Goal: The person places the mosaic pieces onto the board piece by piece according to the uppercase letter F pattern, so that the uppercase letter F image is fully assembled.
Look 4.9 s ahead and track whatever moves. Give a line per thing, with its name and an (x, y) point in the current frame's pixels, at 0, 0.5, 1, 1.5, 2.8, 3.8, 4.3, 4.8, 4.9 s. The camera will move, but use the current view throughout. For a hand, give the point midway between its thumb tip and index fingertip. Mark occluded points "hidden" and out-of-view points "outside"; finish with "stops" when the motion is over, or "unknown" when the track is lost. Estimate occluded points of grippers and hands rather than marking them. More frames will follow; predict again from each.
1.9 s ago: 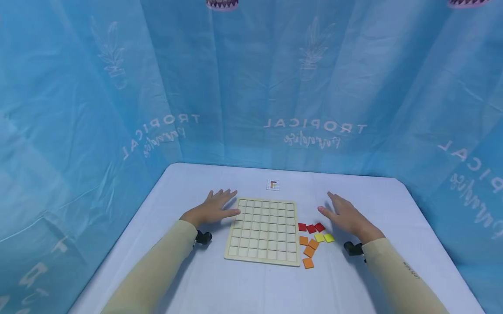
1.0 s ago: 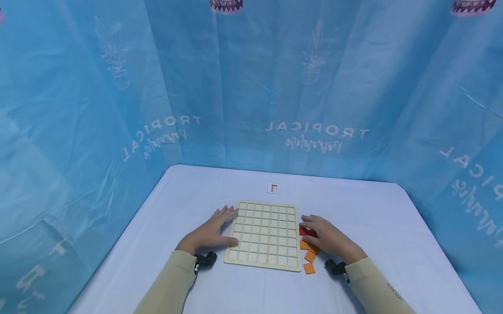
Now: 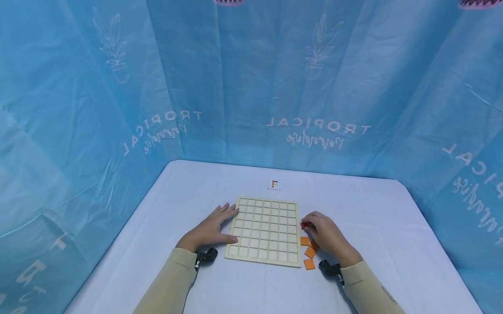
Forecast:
red square tile: (303, 226) (301, 217) (286, 212) (271, 211) (258, 209) stops
right hand: (297, 224) (294, 217) (278, 212) (263, 210) (251, 209) (302, 215) (304, 225) stops

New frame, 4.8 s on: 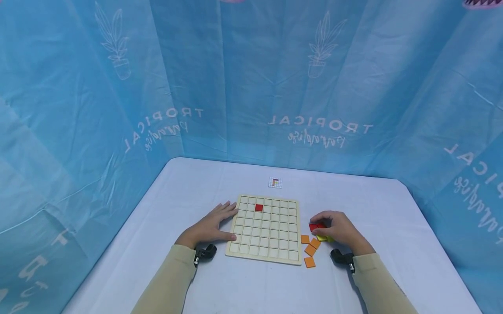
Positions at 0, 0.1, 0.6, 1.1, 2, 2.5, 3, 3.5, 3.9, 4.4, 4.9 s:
red square tile: (313, 227) (313, 227) (312, 226) (312, 227) (311, 220) (295, 214) (278, 211) (269, 207) stops
right hand: (305, 225) (305, 226) (304, 226) (303, 226) (304, 221) (288, 214) (271, 211) (262, 207) (259, 207) (259, 207) (263, 206)

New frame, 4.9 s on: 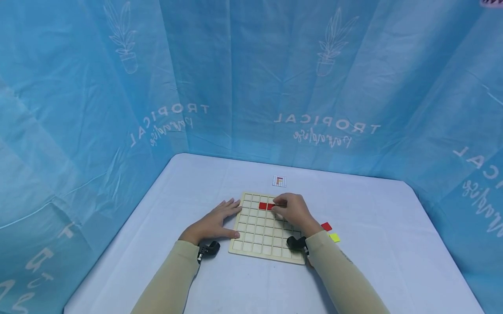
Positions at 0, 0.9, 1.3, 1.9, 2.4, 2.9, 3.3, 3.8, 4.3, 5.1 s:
red square tile: (326, 227) (326, 227) (326, 227) (326, 227) (327, 227) (324, 222) (324, 217) (312, 210) (289, 210) (279, 208)
right hand: (267, 205) (320, 205) (323, 213) (320, 219) (319, 225) (317, 221) (316, 216) (304, 210) (282, 209) (272, 208)

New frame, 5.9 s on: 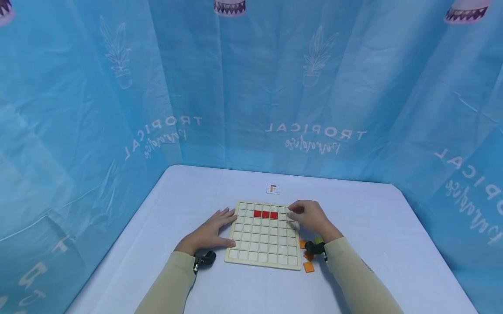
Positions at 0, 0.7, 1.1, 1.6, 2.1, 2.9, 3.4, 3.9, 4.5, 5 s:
orange square tile: (303, 244) (303, 244) (303, 243) (304, 243) (304, 240) (304, 217) (288, 215) (270, 216) (256, 219) (256, 220)
right hand: (283, 212) (298, 228) (294, 241) (294, 243) (296, 238) (297, 217) (281, 213) (263, 215) (249, 219) (249, 219)

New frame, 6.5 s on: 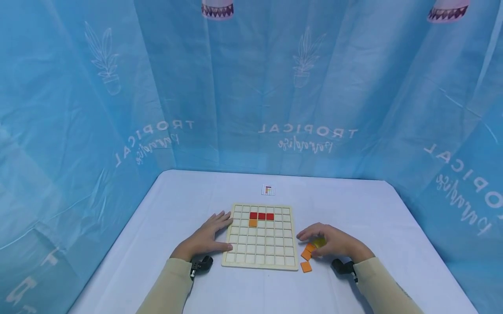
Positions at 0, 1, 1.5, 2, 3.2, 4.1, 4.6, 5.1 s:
orange square tile: (307, 255) (303, 251) (302, 238) (283, 228) (252, 230) stops
right hand: (298, 246) (294, 250) (293, 236) (276, 227) (244, 231) (250, 230) (272, 228) (293, 242)

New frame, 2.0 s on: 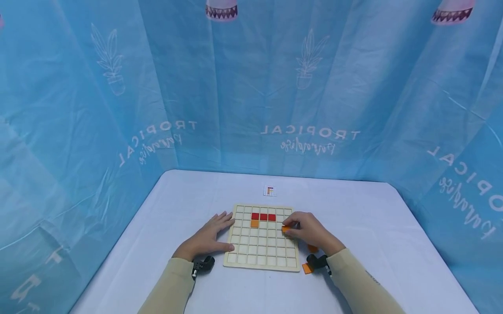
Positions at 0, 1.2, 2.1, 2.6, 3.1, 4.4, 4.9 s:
orange square tile: (285, 229) (254, 231) stops
orange square tile: (313, 249) (313, 249) (313, 249) hidden hidden (299, 234) (283, 232)
right hand: (278, 228) (246, 231) (252, 231) (274, 229) (295, 243) (290, 234) (274, 231)

